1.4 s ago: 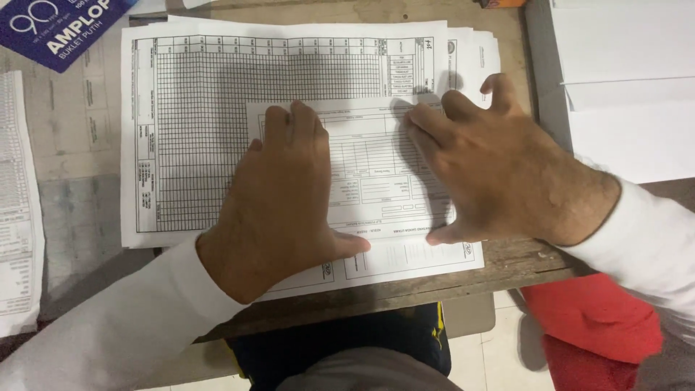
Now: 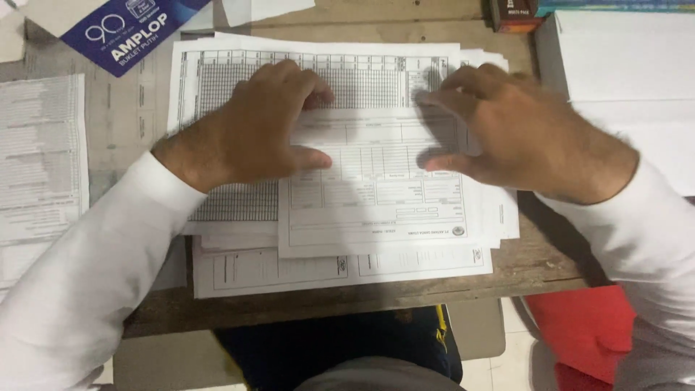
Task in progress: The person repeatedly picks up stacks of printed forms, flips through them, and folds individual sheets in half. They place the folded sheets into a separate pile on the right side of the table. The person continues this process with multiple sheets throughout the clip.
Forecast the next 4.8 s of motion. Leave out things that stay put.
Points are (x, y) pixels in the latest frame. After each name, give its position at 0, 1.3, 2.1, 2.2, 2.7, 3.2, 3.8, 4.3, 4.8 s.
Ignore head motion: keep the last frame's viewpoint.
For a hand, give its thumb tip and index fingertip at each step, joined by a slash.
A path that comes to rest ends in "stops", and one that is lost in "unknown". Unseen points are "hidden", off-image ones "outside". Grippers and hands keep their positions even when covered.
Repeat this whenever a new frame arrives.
small white printed form: (372, 182) (362, 123) (367, 127) (371, 128) (375, 148) (378, 152) (380, 156) (393, 153) (400, 143)
left hand: (326, 165)/(324, 109) (331, 116)/(313, 48) (415, 73)/(413, 36) (420, 70)/(422, 30) (436, 63)/(441, 62) (449, 91)/(477, 45) (447, 97)/(472, 50) (391, 109)/(419, 50) (292, 118)/(300, 72)
right hand: (427, 173)/(429, 93) (416, 142)/(416, 103) (419, 142)/(424, 93) (420, 140)/(429, 87) (478, 78)/(494, 46) (477, 86)/(476, 73) (476, 90)/(469, 90) (497, 78)/(495, 68) (513, 58)/(517, 63)

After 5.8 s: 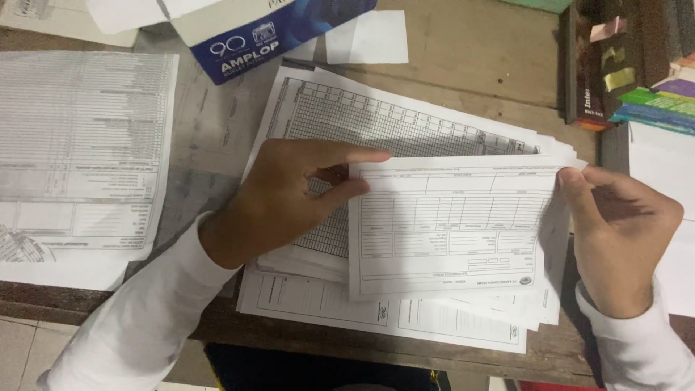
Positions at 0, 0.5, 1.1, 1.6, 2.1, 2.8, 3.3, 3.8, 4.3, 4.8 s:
small white printed form: (451, 226) (453, 225) (448, 223) (439, 223) (443, 206) (434, 206) (433, 211) stops
left hand: (372, 191)/(385, 153) (370, 186)/(382, 154) (367, 180)/(382, 146) (368, 173)/(388, 144) (376, 136)/(391, 144) (361, 151)/(393, 156) (390, 161)/(367, 169) (433, 193)/(391, 167) (432, 253)/(369, 195) (428, 274)/(371, 184)
right hand: (568, 170)/(569, 178) (571, 169)/(572, 173) (566, 167)/(566, 176) (541, 171)/(546, 172) (547, 158)/(560, 133) (500, 178)/(494, 170) (497, 192)/(489, 177) (435, 194)/(505, 205) (421, 251)/(514, 236) (421, 285)/(520, 245)

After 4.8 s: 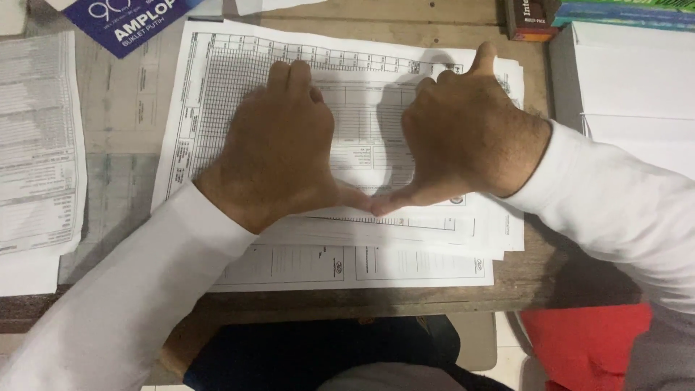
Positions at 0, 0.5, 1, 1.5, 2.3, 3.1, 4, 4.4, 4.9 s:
left hand: (380, 215)/(303, 131) (377, 152)/(307, 131) (366, 203)/(300, 138) (370, 207)/(298, 160) (368, 155)/(311, 145) (357, 220)/(307, 107) (378, 148)/(301, 147) (375, 191)/(304, 125) (356, 216)/(307, 105)
right hand: (368, 224)/(462, 163) (362, 146)/(451, 141) (389, 210)/(453, 137) (383, 217)/(457, 140) (370, 151)/(450, 134) (405, 230)/(445, 113) (366, 142)/(458, 149) (363, 195)/(458, 134) (380, 213)/(460, 132)

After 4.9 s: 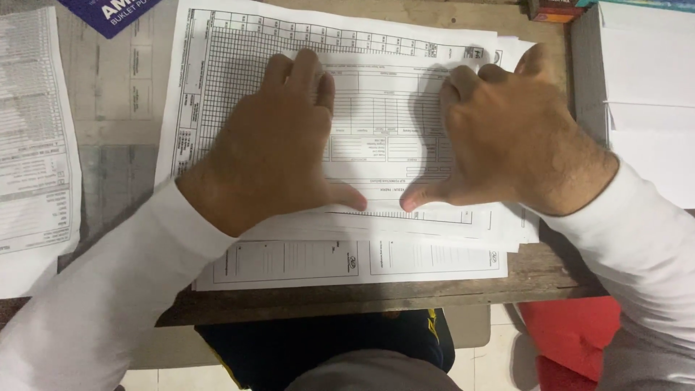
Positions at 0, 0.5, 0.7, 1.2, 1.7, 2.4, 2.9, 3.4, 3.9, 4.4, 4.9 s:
left hand: (371, 212)/(319, 94) (353, 223)/(316, 89) (381, 191)/(312, 114) (389, 185)/(323, 120) (394, 211)/(323, 109) (375, 134)/(320, 127) (388, 160)/(318, 130) (370, 213)/(311, 119) (391, 170)/(318, 121) (357, 148)/(352, 82) (372, 171)/(377, 93)
right hand: (396, 208)/(479, 123) (384, 146)/(489, 140) (385, 147)/(477, 118) (402, 207)/(479, 115) (413, 221)/(467, 102) (402, 117)/(478, 122) (411, 170)/(473, 105) (438, 212)/(470, 102) (408, 162)/(486, 126) (435, 122)/(460, 107) (411, 145)/(400, 101)

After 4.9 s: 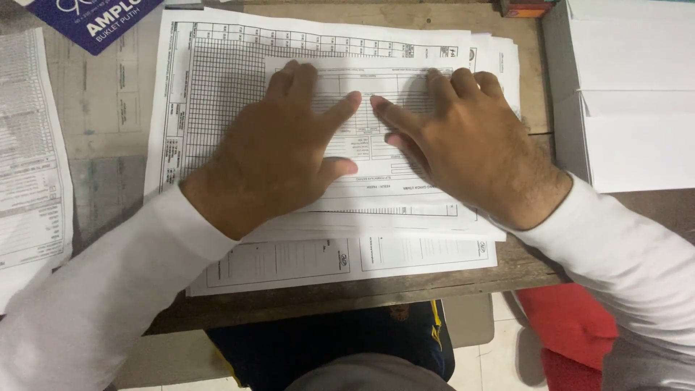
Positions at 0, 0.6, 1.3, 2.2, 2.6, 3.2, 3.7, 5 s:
small white printed form: (366, 128) (362, 128) (363, 128) (364, 127) (364, 132) (366, 126) (365, 130) (363, 89)
left hand: (354, 168)/(353, 92) (344, 191)/(353, 96) (370, 191)/(358, 102) (380, 208)/(362, 102) (328, 233)/(348, 102) (305, 218)/(339, 94) (310, 114)/(305, 52) (333, 188)/(333, 136)
right hand: (390, 140)/(376, 98) (374, 167)/(375, 98) (390, 196)/(374, 101) (420, 216)/(375, 103) (453, 225)/(374, 104) (462, 235)/(382, 103) (426, 124)/(421, 63) (455, 146)/(439, 121)

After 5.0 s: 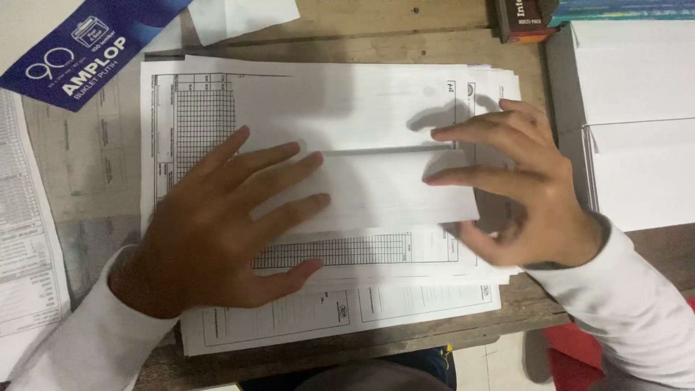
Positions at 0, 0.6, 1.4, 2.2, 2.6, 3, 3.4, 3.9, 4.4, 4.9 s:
left hand: (325, 260)/(323, 209) (331, 229)/(342, 210) (418, 229)/(427, 217) (425, 232)/(430, 214) (427, 230)/(430, 214) (426, 231)/(428, 213) (416, 225)/(425, 212) (287, 219)/(321, 204) (252, 230)/(284, 207) (252, 227)/(279, 208)
right hand: (454, 215)/(436, 182) (424, 196)/(423, 177) (438, 174)/(429, 174) (435, 174)/(430, 171) (436, 174)/(430, 171) (439, 183)/(436, 179) (442, 221)/(439, 220) (435, 244)/(434, 226) (420, 240)/(425, 226) (412, 263)/(406, 222)

